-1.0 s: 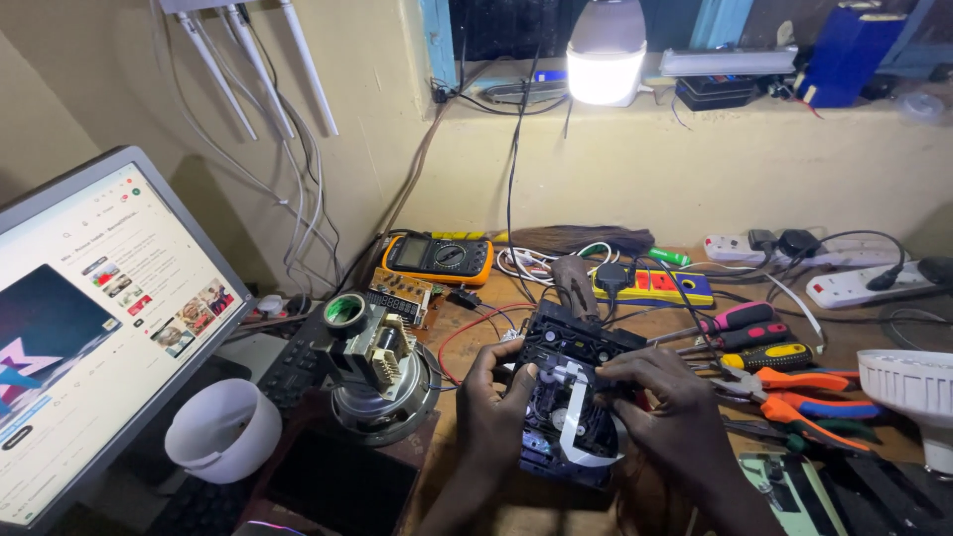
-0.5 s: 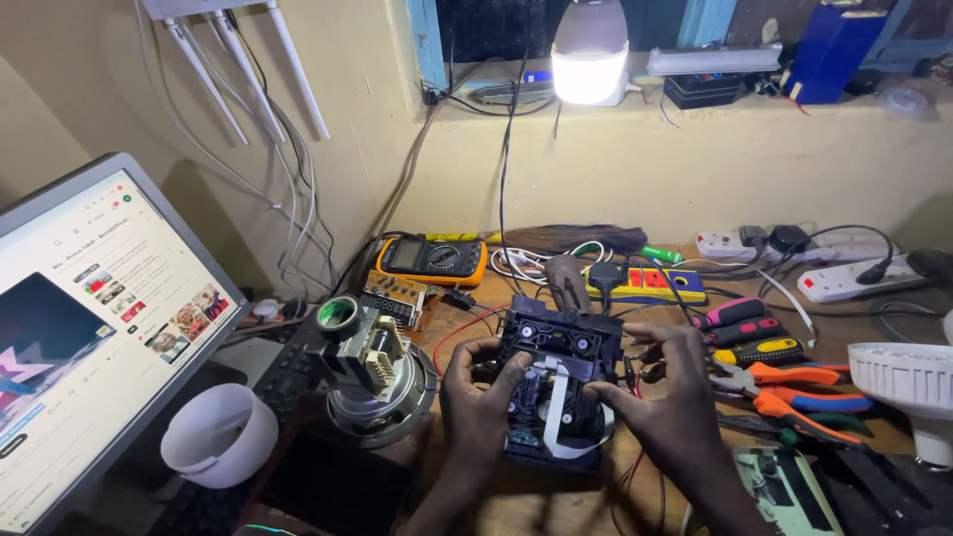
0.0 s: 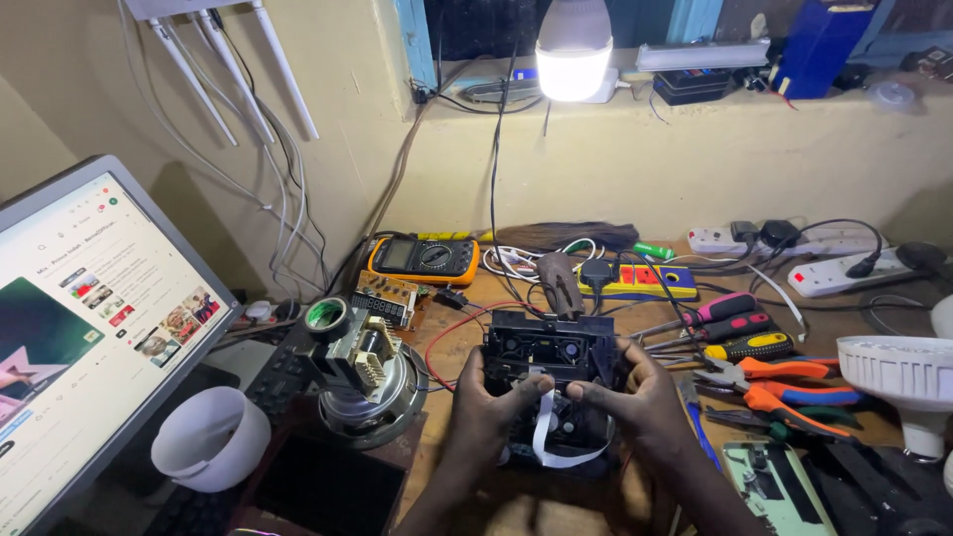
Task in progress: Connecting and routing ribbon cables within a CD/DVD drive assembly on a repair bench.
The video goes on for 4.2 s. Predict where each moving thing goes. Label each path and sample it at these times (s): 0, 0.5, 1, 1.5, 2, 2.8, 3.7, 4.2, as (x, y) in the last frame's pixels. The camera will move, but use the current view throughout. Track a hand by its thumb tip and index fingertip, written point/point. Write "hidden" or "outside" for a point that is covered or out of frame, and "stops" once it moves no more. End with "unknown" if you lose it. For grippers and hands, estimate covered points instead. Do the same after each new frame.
left hand: (548, 376)/(516, 344) (548, 376)/(512, 343) (546, 377)/(500, 349) (564, 394)/(499, 363) (567, 395)/(519, 353) (561, 393)/(506, 361) (515, 356)/(462, 351) (517, 359)/(465, 351)
right hand: (571, 388)/(583, 343) (574, 400)/(574, 349) (571, 387)/(566, 355) (573, 387)/(579, 355) (576, 384)/(582, 351) (564, 390)/(555, 364) (574, 387)/(588, 342) (576, 376)/(599, 343)

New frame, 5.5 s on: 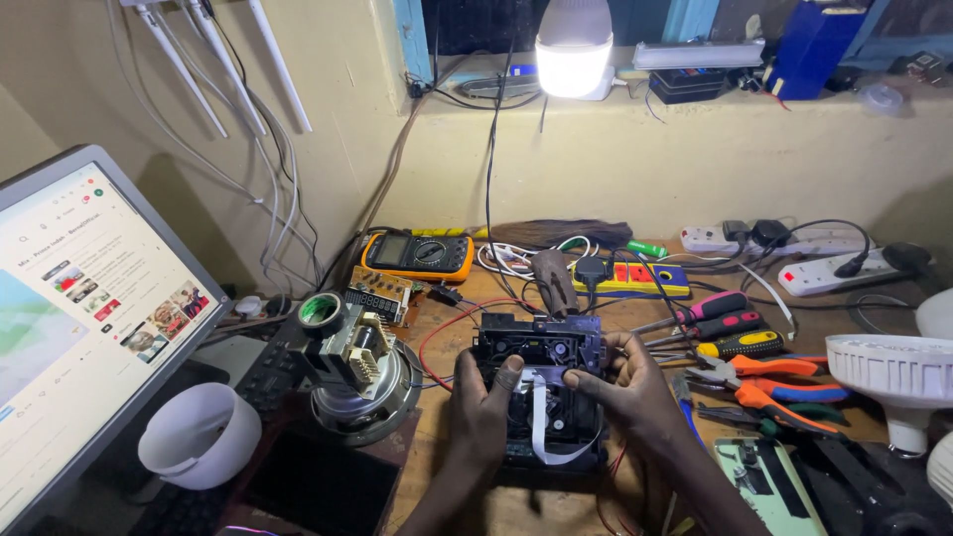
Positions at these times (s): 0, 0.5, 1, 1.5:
left hand: (512, 357)/(460, 349) (516, 357)/(467, 347) (519, 355)/(469, 344) (506, 352)/(517, 342)

